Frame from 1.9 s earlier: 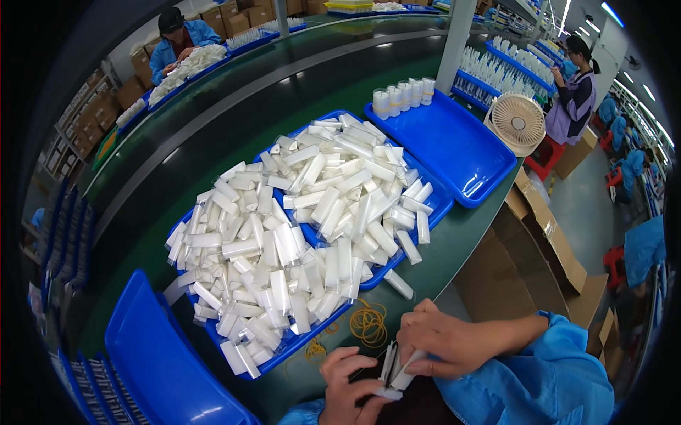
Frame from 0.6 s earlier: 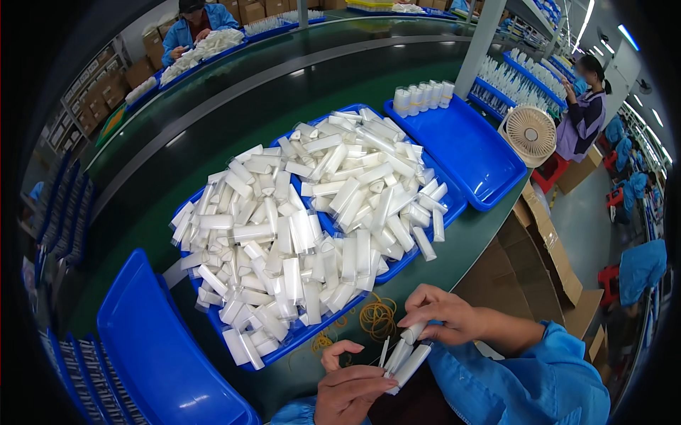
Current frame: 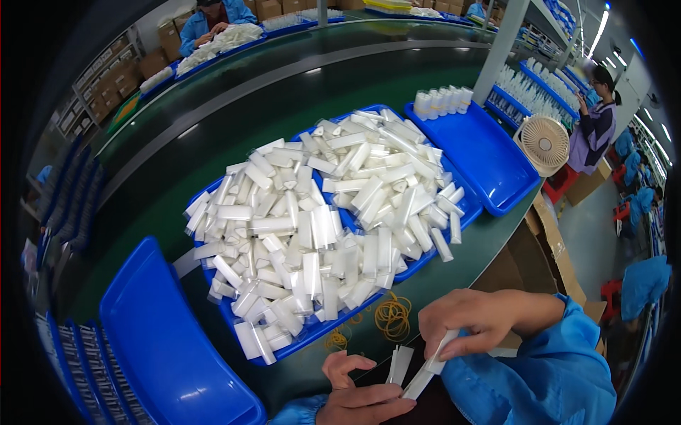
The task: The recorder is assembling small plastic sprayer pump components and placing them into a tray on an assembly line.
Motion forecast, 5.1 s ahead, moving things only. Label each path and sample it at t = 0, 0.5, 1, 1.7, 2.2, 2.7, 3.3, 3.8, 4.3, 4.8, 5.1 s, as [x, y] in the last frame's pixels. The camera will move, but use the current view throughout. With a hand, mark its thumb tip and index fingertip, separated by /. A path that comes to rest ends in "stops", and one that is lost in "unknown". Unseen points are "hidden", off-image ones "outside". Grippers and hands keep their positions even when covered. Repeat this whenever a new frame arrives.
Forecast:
white pronged pump assembly: [402, 385] [367, 385] [336, 360] [381, 361] [400, 364] [411, 387] [381, 377] [352, 388] [353, 365] [415, 372] [499, 151]
yellow rubber band: hidden hidden hidden hidden hidden hidden [395, 303] [402, 361] [396, 386] [417, 366] [485, 160]
white plastic cartridge: [439, 352] [381, 374] hidden hidden hidden hidden hidden hidden hidden hidden hidden
white plastic cartridge: hidden hidden [274, 225] [369, 295] [402, 313] [403, 375] hidden hidden hidden hidden hidden
left hand: [394, 406]/[406, 406] [377, 390]/[359, 376] [350, 373]/[333, 368] [393, 383]/[384, 377] [403, 386]/[396, 380] [423, 418]/[375, 356] [405, 382]/[394, 369] outside/[381, 398] [393, 374]/[303, 306] [409, 371]/[381, 332] [301, 424]/[274, 410]
right hand: [439, 357]/[429, 353] [387, 378]/[365, 370] [312, 231]/[299, 226] [357, 288]/[341, 276] [390, 307]/[388, 302] [422, 397]/[419, 389] [399, 298]/[403, 290] [407, 351]/[412, 344] [477, 424]/outside [422, 386]/[398, 360] [499, 169]/[502, 148]

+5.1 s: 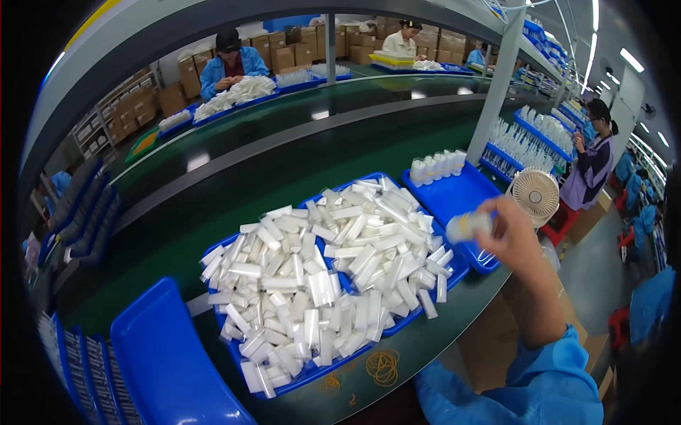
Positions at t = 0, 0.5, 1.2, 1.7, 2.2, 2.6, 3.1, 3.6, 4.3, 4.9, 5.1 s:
white pronged pump assembly: [469, 226] [422, 173] [417, 184] stops
white pronged pump assembly: hidden hidden hidden hidden hidden hidden outside [340, 405] stops
white plastic cartridge: hidden hidden hidden hidden hidden [337, 252] [331, 258] [355, 341] [356, 347] [351, 357] [343, 385]
right hand: [479, 234]/[482, 213] [425, 179]/[430, 157] [436, 190]/[437, 169] [463, 220]/[462, 199] [470, 275]/[466, 262] [353, 265]/[351, 251] [337, 272]/[336, 251] [355, 331]/[337, 317] [353, 332]/[345, 332] [351, 356]/[348, 346] [345, 384]/[342, 377]

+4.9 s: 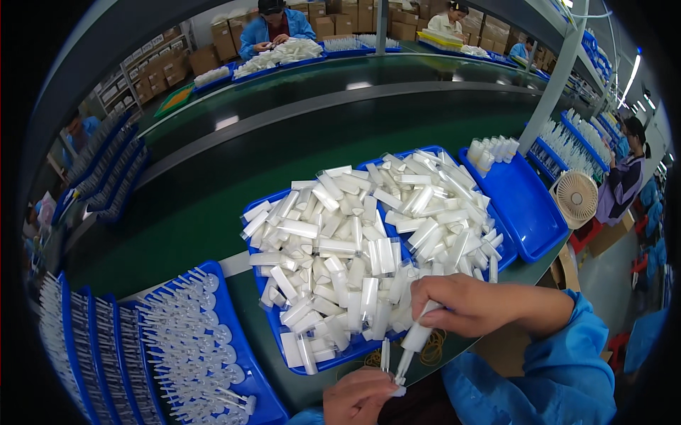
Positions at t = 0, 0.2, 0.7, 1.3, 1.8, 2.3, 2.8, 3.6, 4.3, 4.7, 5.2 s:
white pronged pump assembly: [394, 374] [396, 377] [352, 367] [379, 365] [385, 366] [376, 387] [353, 369] [376, 363] [378, 379] [363, 359] [366, 364]
white plastic cartridge: [421, 327] [415, 357] [361, 351] [393, 347] [400, 361] hidden hidden hidden hidden hidden hidden
white plastic cartridge: hidden hidden [332, 243] [375, 295] [396, 316] [381, 369] hidden hidden hidden hidden hidden
white plastic cartridge: hidden hidden hidden hidden hidden hidden [299, 221] [372, 306] [383, 363] hidden hidden
white plastic cartridge: hidden hidden hidden hidden hidden hidden hidden hidden hidden [325, 182] [355, 215]
left hand: [389, 389]/[387, 384] [389, 391]/[388, 387] [354, 382]/[336, 374] [379, 382]/[375, 375] [377, 384]/[379, 381] [376, 399]/[361, 387] [355, 387]/[341, 381] [374, 383]/[370, 379] [383, 391]/[356, 381] [366, 380]/[355, 374] [368, 382]/[360, 374]
right hand: [423, 327]/[420, 315] [416, 356]/[415, 348] [339, 251]/[320, 223] [364, 295]/[365, 281] [398, 327]/[386, 312] [383, 383]/[368, 369] [310, 234]/[298, 207] [366, 299]/[357, 297] [374, 367]/[371, 354] [316, 184]/[328, 164] [359, 233]/[354, 215]

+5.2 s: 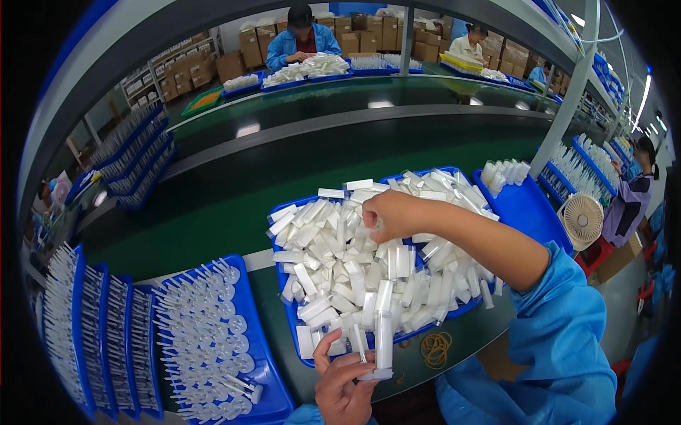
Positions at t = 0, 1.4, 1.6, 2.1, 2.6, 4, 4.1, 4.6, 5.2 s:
white pronged pump assembly: [376, 356] [413, 373] [419, 378] [417, 407] [389, 402] [351, 379] [363, 397] [460, 302] [505, 178]
yellow rubber band: hidden hidden hidden hidden [432, 348] [400, 390] [396, 374] [451, 306] hidden
white plastic cartridge: [373, 224] [427, 329] [428, 350] hidden hidden hidden hidden hidden hidden
left hand: [376, 373]/[369, 366] [416, 389]/[421, 385] [423, 392]/[416, 382] outside/[451, 377] [423, 413]/[414, 400] [391, 386]/[342, 350] [394, 389]/[307, 345] [344, 418]/[332, 386] [261, 404]/[251, 388]
right hand: [376, 241]/[372, 224] [422, 321]/[419, 322] [422, 346]/[418, 342] outside [437, 350]/[435, 344] [478, 391]/[445, 395] [444, 364]/[411, 353] [470, 323]/[471, 294] [506, 175]/[512, 171]

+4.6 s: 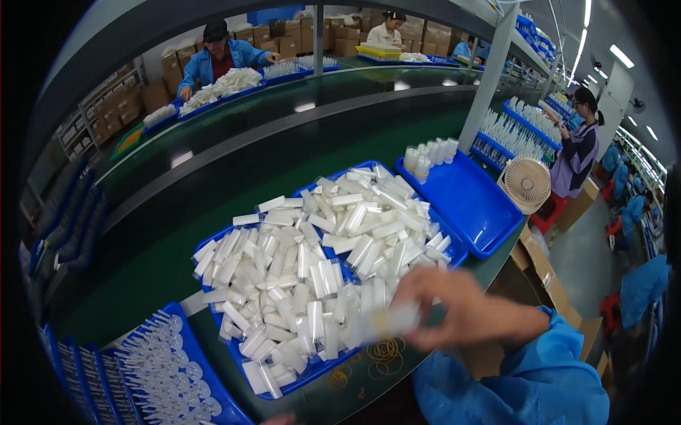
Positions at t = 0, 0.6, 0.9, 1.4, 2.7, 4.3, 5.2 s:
white pronged pump assembly: [385, 322] [429, 160] [427, 163] [422, 171] stops
white pronged pump assembly: outside outside outside outside [322, 388] [304, 390] [322, 401]
white plastic cartridge: hidden hidden hidden [280, 205] [332, 349] [327, 373] hidden
white plastic cartridge: hidden hidden hidden hidden hidden [298, 325] [320, 387]
left hand: outside/[281, 424] outside outside outside [342, 399]/[338, 397] [321, 403]/[318, 396] [331, 404]/[314, 403]
right hand: [408, 335]/[400, 307] [431, 155]/[437, 150] [389, 147]/[392, 143] [291, 221]/[283, 207] [321, 339]/[330, 336] [281, 320]/[273, 317] [307, 381]/[309, 373]

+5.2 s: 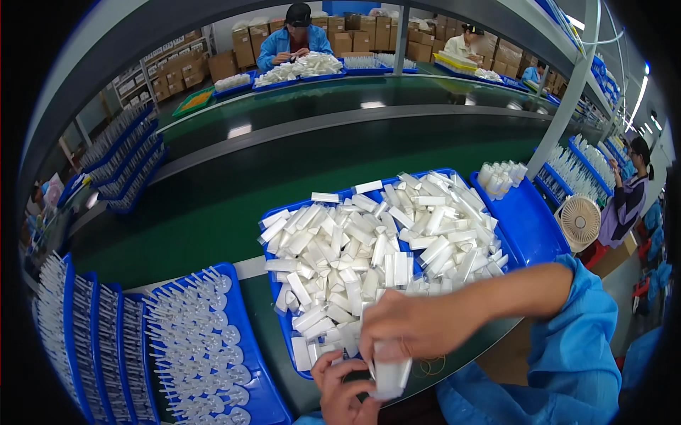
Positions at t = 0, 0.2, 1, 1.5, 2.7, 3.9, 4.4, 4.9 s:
white pronged pump assembly: [387, 380] [365, 359] [390, 360] [398, 360] [360, 363] [408, 366] [410, 375] [416, 394]
white plastic cartridge: [387, 367] [357, 347] hidden hidden hidden hidden hidden hidden
white plastic cartridge: hidden [339, 249] [379, 288] [397, 314] hidden hidden hidden hidden
white plastic cartridge: hidden hidden hidden hidden [338, 211] [407, 312] [413, 330] [417, 381]
left hand: [384, 388]/[368, 384] [368, 380]/[352, 373] [386, 379]/[384, 374] [396, 378]/[395, 376] [362, 384]/[352, 378] [411, 383]/[408, 381] [416, 391]/[410, 388] [418, 409]/[398, 399]
right hand: [379, 359]/[376, 352] [347, 251]/[340, 246] [365, 310]/[345, 251] [390, 320]/[388, 304] [337, 226]/[341, 201] [394, 305]/[390, 306] [403, 318]/[399, 316] [406, 385]/[406, 374]

